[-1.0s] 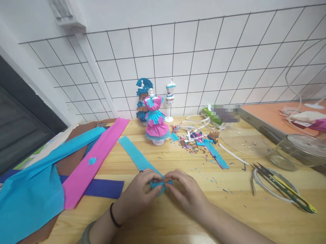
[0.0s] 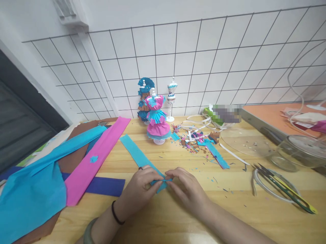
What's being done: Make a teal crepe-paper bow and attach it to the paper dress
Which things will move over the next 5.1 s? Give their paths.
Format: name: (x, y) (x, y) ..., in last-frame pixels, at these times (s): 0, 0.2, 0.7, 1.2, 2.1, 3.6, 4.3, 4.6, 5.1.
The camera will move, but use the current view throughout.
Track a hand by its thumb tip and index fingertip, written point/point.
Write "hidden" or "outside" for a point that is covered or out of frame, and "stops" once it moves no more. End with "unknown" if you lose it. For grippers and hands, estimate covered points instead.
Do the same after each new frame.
left hand: (162, 181)/(166, 183) (161, 179)/(163, 183) (158, 176)/(161, 176) (159, 177)/(162, 177) (159, 179)/(161, 178) (160, 179)/(161, 177) (159, 178)/(162, 179) stops

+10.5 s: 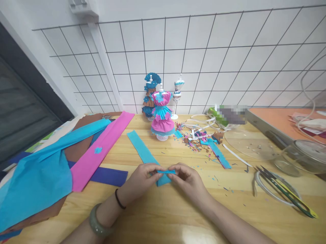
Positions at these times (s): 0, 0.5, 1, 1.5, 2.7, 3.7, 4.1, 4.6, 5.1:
left hand: (162, 174)/(166, 172) (163, 175)/(165, 174) (162, 173)/(165, 172) (161, 176)/(165, 174) (164, 177)/(166, 180) (160, 171)/(164, 172) (164, 175)/(164, 171) (162, 173)/(163, 172) (164, 175)/(166, 176)

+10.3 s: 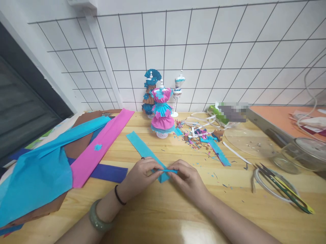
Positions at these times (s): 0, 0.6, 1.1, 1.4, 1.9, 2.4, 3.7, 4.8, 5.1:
yellow and black thread snips: (281, 186) (281, 186) (281, 186) (281, 186) (281, 186) (281, 186) (281, 186) (208, 161) (178, 178)
left hand: (163, 171)/(164, 174) (162, 172)/(166, 173) (163, 173)/(166, 174) (163, 172)/(166, 173) (155, 158)/(153, 161) (156, 160)/(154, 165) (157, 161)/(156, 164) (159, 166)/(165, 164) (158, 168)/(165, 167)
right hand: (170, 173)/(166, 172) (170, 172)/(167, 171) (169, 174)/(166, 172) (170, 173)/(167, 173) (179, 159)/(177, 156) (173, 164)/(171, 158) (202, 167)/(196, 159) (199, 161)/(197, 165) (165, 170)/(173, 183)

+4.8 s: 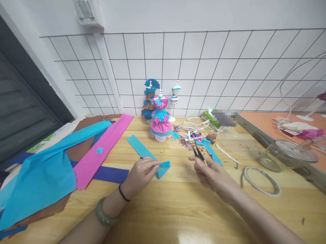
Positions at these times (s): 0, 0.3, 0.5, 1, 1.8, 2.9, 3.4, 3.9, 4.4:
long teal crepe-paper strip: (148, 155) (146, 153) (148, 154) (155, 153) (140, 160) (151, 181) (151, 181) (146, 179) (147, 181)
yellow and black thread snips: (201, 159) (176, 175) (179, 171) (185, 166) (181, 168) (181, 167) (180, 166) (175, 174) (175, 178)
left hand: (159, 166)/(164, 164) (158, 168)/(164, 166) (159, 170)/(163, 170) (167, 177)/(170, 170) (162, 175)/(164, 173) (160, 165)/(159, 167) (163, 167)/(161, 167) (157, 162)/(155, 159) (160, 167)/(158, 165)
right hand: (194, 159)/(193, 164) (164, 168)/(172, 181) (167, 163)/(169, 178) (170, 163)/(175, 170) (168, 172)/(168, 164) (169, 170)/(169, 159) (168, 169)/(168, 160) (174, 167)/(168, 162) (172, 169)/(167, 162)

